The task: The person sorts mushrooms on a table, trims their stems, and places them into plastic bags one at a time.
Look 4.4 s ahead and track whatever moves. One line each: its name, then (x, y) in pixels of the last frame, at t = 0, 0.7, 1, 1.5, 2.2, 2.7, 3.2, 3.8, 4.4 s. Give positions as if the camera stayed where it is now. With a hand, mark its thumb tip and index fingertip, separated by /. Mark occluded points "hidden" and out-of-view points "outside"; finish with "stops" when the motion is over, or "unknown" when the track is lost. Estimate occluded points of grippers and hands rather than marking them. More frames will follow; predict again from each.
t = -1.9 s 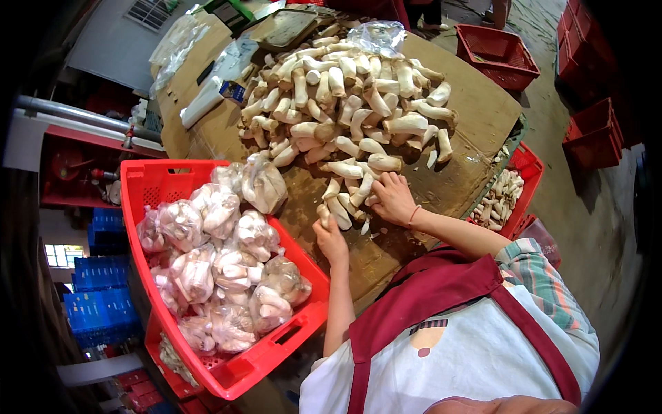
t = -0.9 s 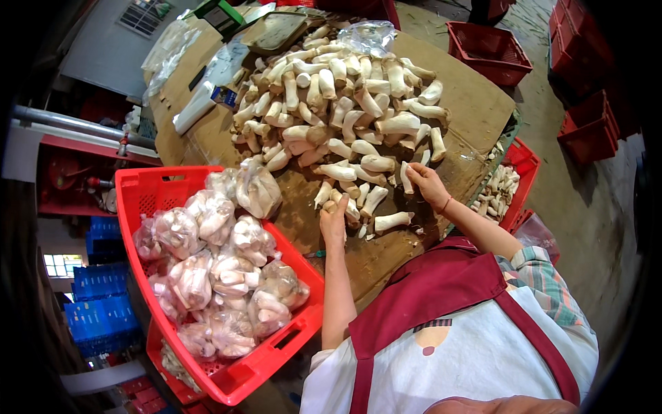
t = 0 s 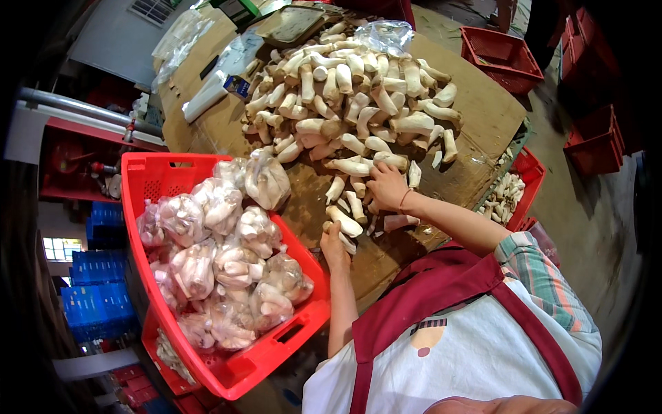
small knife with teal handle: (316, 249) (316, 249) (316, 249) (316, 249) (316, 249) (335, 238) (370, 230) (350, 241) (334, 250)
thick white mushroom with brown cap: (344, 221) (339, 219) (355, 208) (392, 178) stops
left hand: (337, 223)/(337, 220) (333, 219)/(333, 220) (347, 208)/(344, 207) (342, 186)/(329, 179) (369, 228)/(364, 222) (341, 237)/(336, 245) (366, 232)/(364, 225) (335, 240)/(330, 239) (361, 202)/(353, 204)
right hand: (375, 198)/(372, 186) (445, 151)/(440, 144) (547, 146)/(548, 141) (474, 177)/(484, 156) (408, 229)/(393, 209) (406, 204)/(396, 208) (394, 215)/(389, 221) (405, 216)/(400, 199) (413, 186)/(421, 171)

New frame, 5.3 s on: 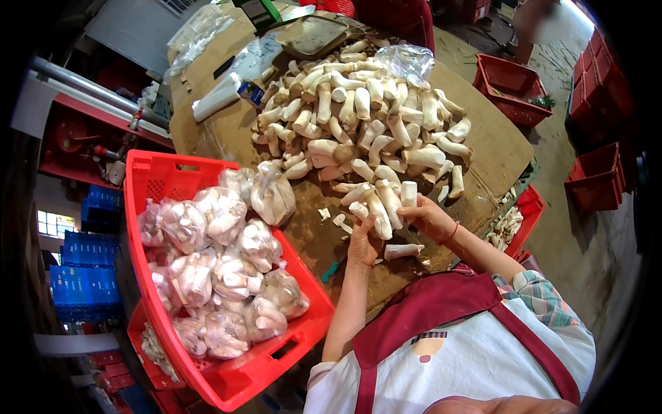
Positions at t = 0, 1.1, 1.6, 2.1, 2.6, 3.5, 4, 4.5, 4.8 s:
plump oval mushroom with brown cap: (388, 176) (388, 176) (388, 176) (388, 194) (390, 183) (394, 192) (383, 201) (381, 66) hidden
curved white mushroom: hidden (324, 61) (335, 123) (345, 193) (334, 193) (390, 235) (334, 225) (333, 87) (361, 78)
left hand: (372, 216)/(374, 202) (329, 73)/(311, 54) (330, 140)/(331, 138) (349, 202)/(347, 191) (355, 199)/(351, 195) (382, 235)/(379, 224) (352, 227)/(338, 217) (342, 95)/(329, 83) (340, 80)/(348, 59)
right hand: (399, 211)/(394, 199) (420, 221)/(418, 203) (416, 229)/(415, 201) (390, 209)/(387, 188) (402, 200)/(394, 199) (440, 197)/(440, 184) (384, 219)/(375, 198) (381, 77)/(385, 68) (372, 70)/(374, 65)

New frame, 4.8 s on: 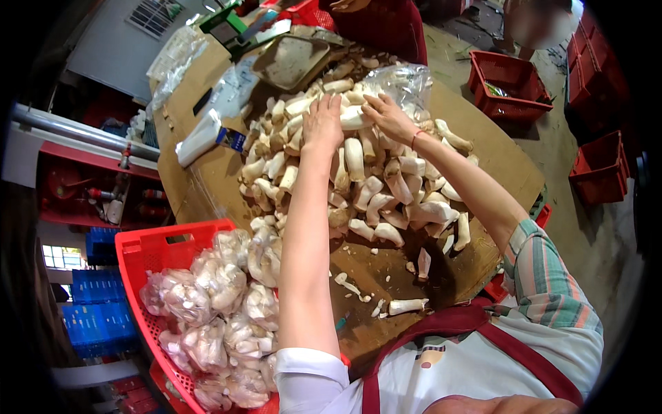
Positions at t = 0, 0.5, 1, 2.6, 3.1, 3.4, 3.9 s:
long white mushroom with ragged end: (407, 306) (415, 302) (423, 256) hidden hidden hidden hidden
small tapered white mushroom: (424, 263) (424, 263) (428, 247) hidden hidden hidden hidden
left hand: (326, 125)/(333, 97) (408, 311)/(404, 295) (425, 265)/(415, 253) (279, 255)/(265, 248) (281, 249)/(265, 246) stops
right hand: (362, 108)/(364, 97) (370, 119)/(360, 112) (396, 124)/(395, 112) (337, 114)/(323, 106) (331, 105)/(337, 98) (329, 105)/(328, 97) (332, 95)/(332, 80)

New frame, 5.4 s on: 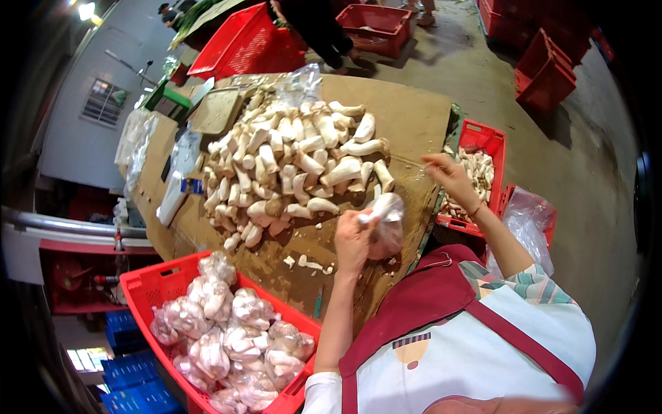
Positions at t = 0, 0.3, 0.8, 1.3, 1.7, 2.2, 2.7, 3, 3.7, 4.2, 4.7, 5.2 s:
small knife with teal handle: (319, 303) (321, 301) (326, 298) (323, 263) (353, 247) (364, 252) (361, 252) (317, 274) (320, 307) stops
clear plastic bag of mushrooms: (383, 228) (391, 233) (394, 229) (378, 236) (362, 243) (358, 244) (354, 245) (356, 253) (356, 255) (359, 253) (373, 257) (358, 245)
left hand: (376, 219)/(370, 211) (332, 246)/(321, 234) (330, 298)/(321, 296) (330, 268)/(330, 268) (357, 256)/(359, 254) (369, 261)/(367, 264) (369, 263)/(369, 265) (326, 280)/(326, 281) (361, 262)/(349, 251) (346, 273)/(337, 262) (343, 272)/(334, 258) (285, 258)/(283, 249)
right hand: (432, 174)/(429, 160) (392, 233)/(379, 213) (417, 215)/(411, 209) (381, 214)/(380, 213) (377, 236)/(371, 228) (373, 250)/(369, 230) (370, 255)/(366, 236) (368, 262)/(363, 244) (375, 247)/(360, 229) (361, 265)/(357, 256) (363, 257)/(365, 248) (363, 214)/(360, 197)

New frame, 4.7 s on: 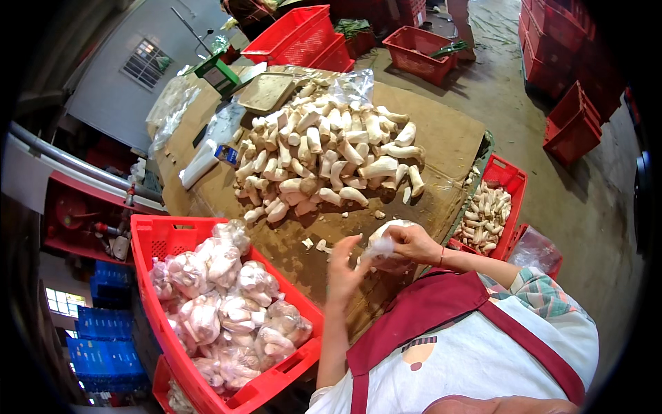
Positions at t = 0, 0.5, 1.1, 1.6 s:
clear plastic bag of mushrooms: (393, 248) (382, 234) (381, 224) (377, 212)
left hand: (362, 258)/(357, 242) (307, 236)/(306, 228) (381, 255)/(367, 253) (366, 232)/(359, 240)
right hand: (385, 246)/(387, 240) (393, 204)/(392, 190) (413, 231)/(415, 232) (399, 219)/(403, 217)

